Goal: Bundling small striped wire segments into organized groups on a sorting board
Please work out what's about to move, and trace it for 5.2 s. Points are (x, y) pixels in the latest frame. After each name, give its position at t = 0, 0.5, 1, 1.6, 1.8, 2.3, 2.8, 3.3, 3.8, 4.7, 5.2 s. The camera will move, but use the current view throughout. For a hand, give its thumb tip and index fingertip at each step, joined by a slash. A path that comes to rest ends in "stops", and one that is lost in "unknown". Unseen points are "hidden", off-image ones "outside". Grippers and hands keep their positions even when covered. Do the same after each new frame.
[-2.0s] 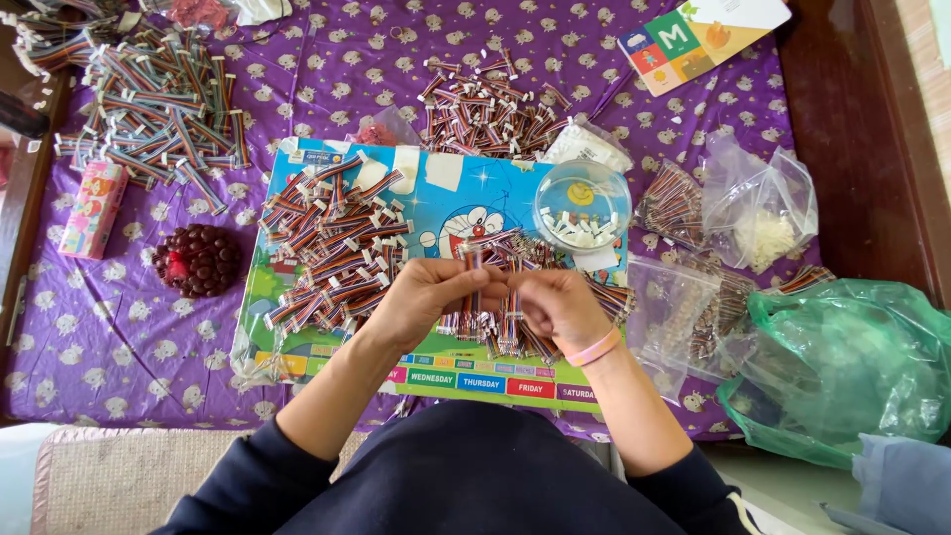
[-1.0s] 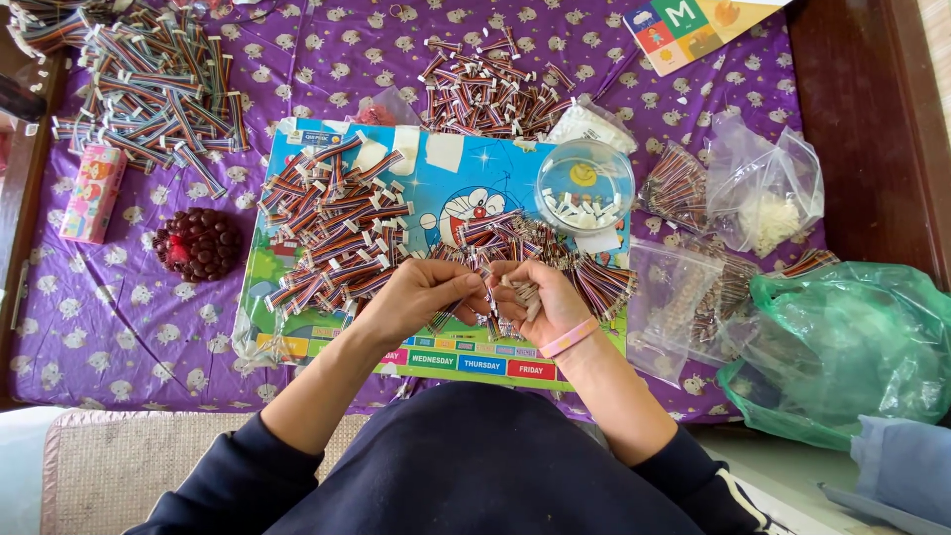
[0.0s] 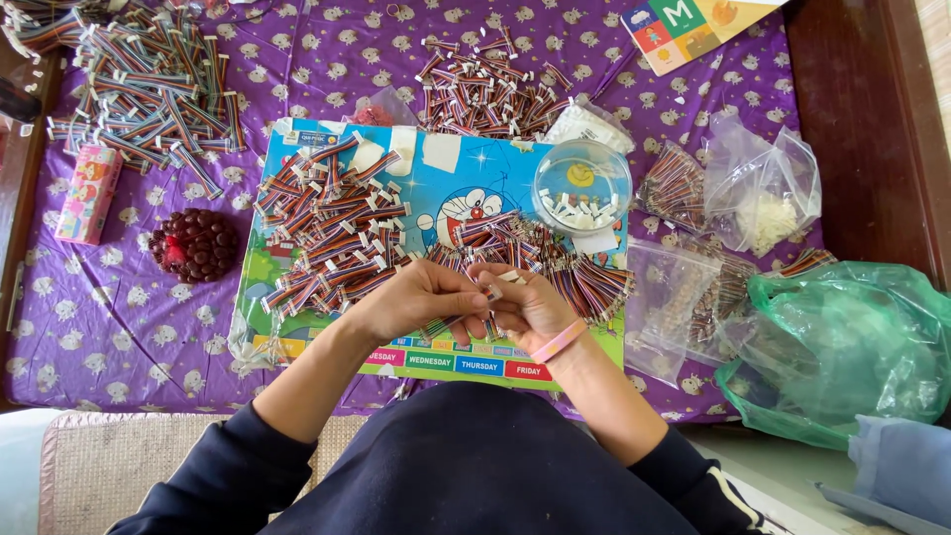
striped ribbon wire: (443, 322) (424, 318) (429, 311) (427, 308) (427, 309) (428, 310) (427, 312) (427, 313) (427, 318) (455, 302) hidden
handful of small white connectors: (508, 279) (531, 282) (530, 284) (528, 289) (527, 291) (527, 290) (526, 292) (526, 294) (521, 298) (519, 295) (510, 284)
left hand: (489, 301)/(493, 315) (470, 307)/(471, 319) (473, 306)/(473, 315) (468, 306)/(473, 311) (468, 308)/(472, 315) (470, 308)/(474, 313) (472, 310)/(477, 317) (471, 310)/(474, 316) (468, 318)/(473, 321) (468, 293)/(474, 308) (435, 273)/(437, 289)
right hand: (481, 279)/(472, 274) (501, 289)/(492, 278) (499, 297)/(488, 281) (495, 303)/(485, 284) (495, 305)/(485, 288) (497, 301)/(486, 284) (496, 301)/(485, 284) (493, 302)/(484, 285) (490, 307)/(482, 294) (480, 299)/(482, 289) (478, 281)/(479, 275)

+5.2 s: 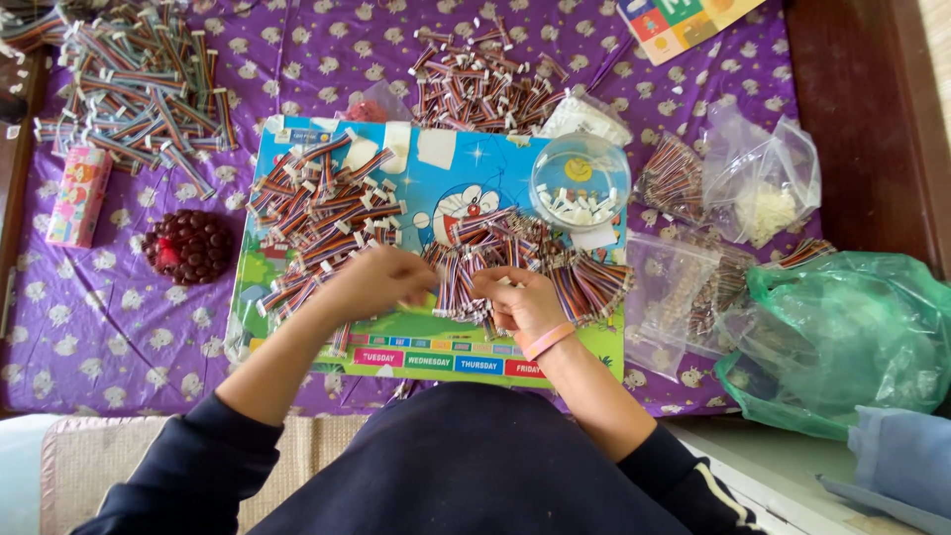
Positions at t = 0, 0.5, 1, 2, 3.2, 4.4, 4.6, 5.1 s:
striped ribbon wire: hidden hidden (467, 272) (481, 282) (461, 319) (455, 315) (438, 315) (431, 312)
handful of small white connectors: (508, 284) (537, 290) (495, 285) hidden (538, 288) (524, 322) (534, 316) (537, 318)
left hand: (431, 275)/(434, 292) (467, 237)/(452, 228) (472, 281)/(477, 267) (499, 284)/(502, 292) (497, 293)/(504, 304) (483, 299)/(490, 312) (473, 311)/(472, 322) (474, 312)/(474, 321)
right hand: (475, 283)/(476, 276) (527, 256)/(514, 257) (485, 256)/(473, 265) (484, 318)/(486, 326) (501, 275)/(493, 274) (493, 299)/(481, 294) (500, 299)/(488, 291) (500, 304)/(489, 289)

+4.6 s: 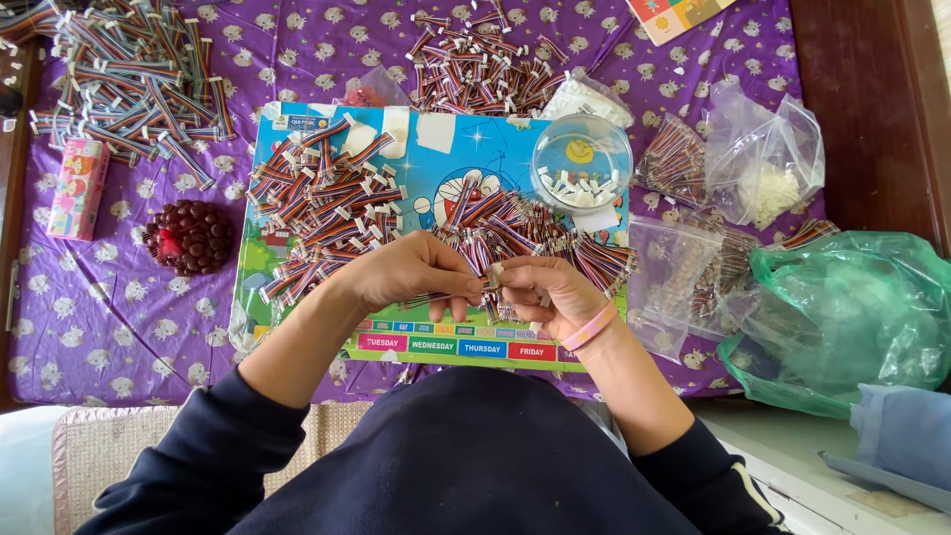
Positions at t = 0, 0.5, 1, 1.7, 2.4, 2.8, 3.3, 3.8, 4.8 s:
striped ribbon wire: (443, 296) (437, 293) (433, 294) (461, 275) (390, 299) (347, 314) stops
striped ribbon wire: hidden hidden hidden hidden hidden hidden (504, 237) (490, 254) (476, 300)
handful of small white connectors: (539, 296) (542, 298) (532, 278) (528, 267) hidden hidden hidden hidden hidden
left hand: (478, 290)/(478, 301) (480, 290)/(480, 300) (476, 293)/(478, 297) (481, 270)/(491, 284) (458, 266)/(464, 281) (411, 247)/(414, 226) (527, 253)/(529, 267) (487, 215)/(499, 218) (513, 267)/(515, 281)
right hand: (504, 280)/(493, 271) (505, 284)/(493, 269) (501, 287)/(490, 271) (495, 272)/(495, 261) (500, 262)/(495, 263) (532, 250)/(535, 246) (531, 246)/(530, 251) (493, 282)/(492, 284) (509, 242)/(503, 246)

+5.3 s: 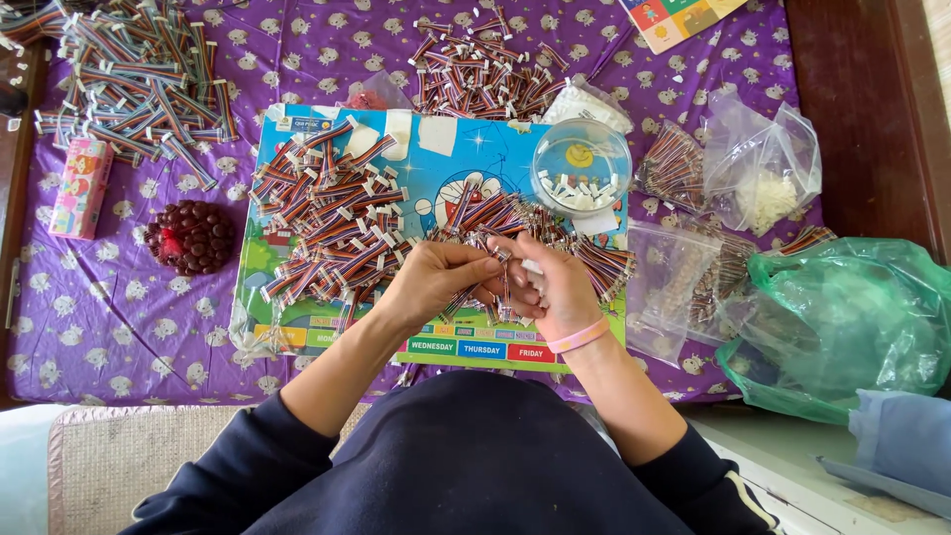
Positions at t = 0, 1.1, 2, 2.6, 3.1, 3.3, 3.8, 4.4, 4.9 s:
striped ribbon wire: (464, 296) (457, 302) (434, 317) (432, 308) (430, 304) (429, 307) (428, 304) (432, 306) (455, 302)
left hand: (500, 265)/(506, 270) (492, 275)/(497, 277) (479, 306)/(487, 306) stops
right hand: (512, 234)/(492, 241) (511, 255)/(488, 254) (510, 281)/(497, 277) (500, 296)/(492, 280) (504, 296)/(494, 281) stops

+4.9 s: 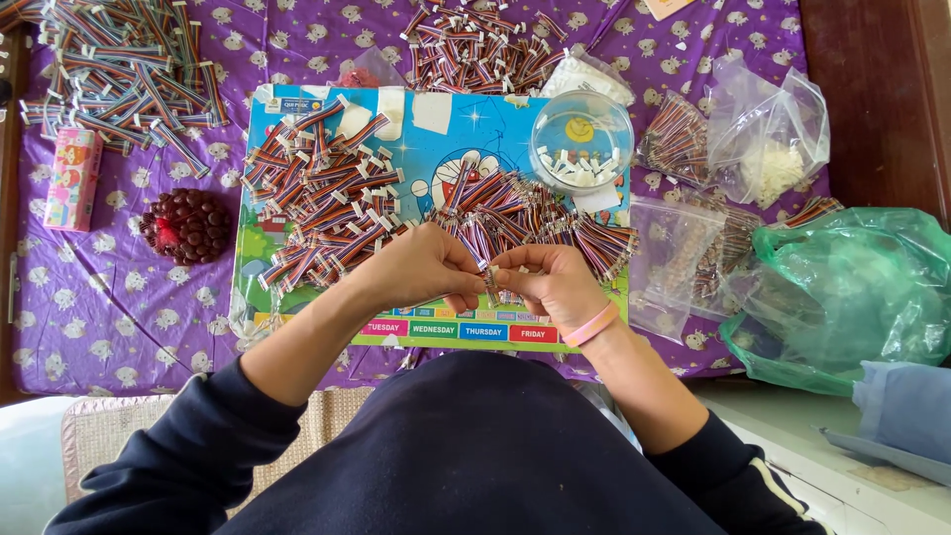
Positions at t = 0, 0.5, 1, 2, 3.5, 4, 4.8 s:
striped ribbon wire: (453, 285) (463, 277) (460, 276) (469, 268) hidden (393, 300) (393, 300)
striped ribbon wire: hidden hidden hidden hidden (616, 241) (536, 261) (493, 299)
left hand: (476, 282)/(487, 286) (478, 274)/(488, 281) (475, 251)/(477, 270) (477, 259)/(479, 285) (457, 238)/(462, 239) (540, 247)/(546, 263) (521, 268)/(526, 282)
right hand: (495, 277)/(495, 268) (486, 271)/(488, 261) (488, 270)/(487, 262) (487, 263)/(488, 255) (628, 245)/(621, 255) (538, 261)/(533, 275) (524, 245)/(510, 246)

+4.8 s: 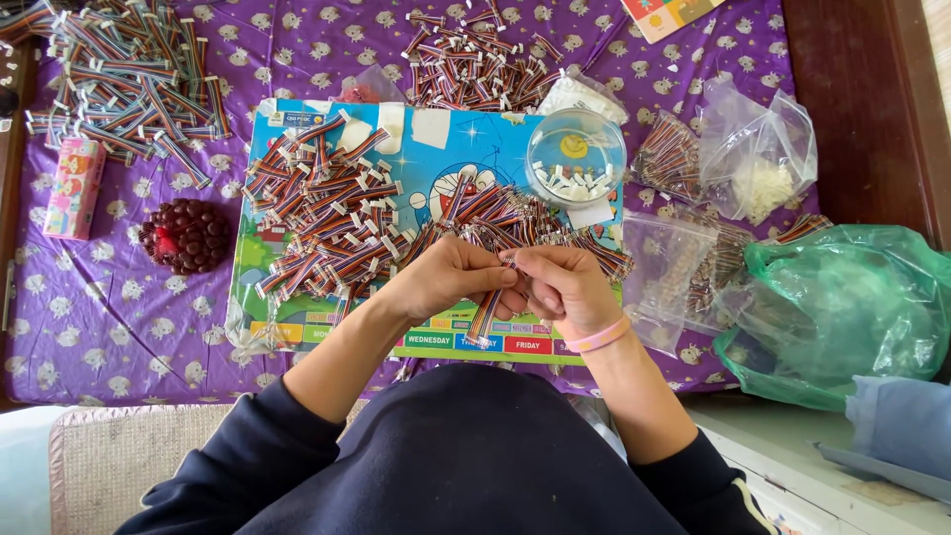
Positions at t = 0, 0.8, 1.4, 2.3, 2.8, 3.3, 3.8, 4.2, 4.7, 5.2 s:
striped ribbon wire: (487, 308) (469, 315) (444, 308) (417, 303) (417, 301) (416, 304) (416, 307) (449, 297) (470, 285) (471, 283)
left hand: (514, 277)/(519, 291) (495, 296)/(500, 304) (486, 295)/(495, 303) (478, 299)/(479, 311) (478, 294)/(480, 309) (478, 296)/(480, 311) (478, 299)/(482, 310) (480, 291)/(486, 305) (482, 267)/(481, 297) (482, 249)/(478, 272)
right hand: (519, 255)/(505, 256) (500, 287)/(487, 271) (498, 277)/(486, 272) (503, 295)/(492, 277) (503, 294)/(493, 277) (504, 293)/(494, 278) (497, 294)/(492, 281) (486, 291)/(488, 280) (495, 282)/(497, 268) (496, 285)/(497, 270)

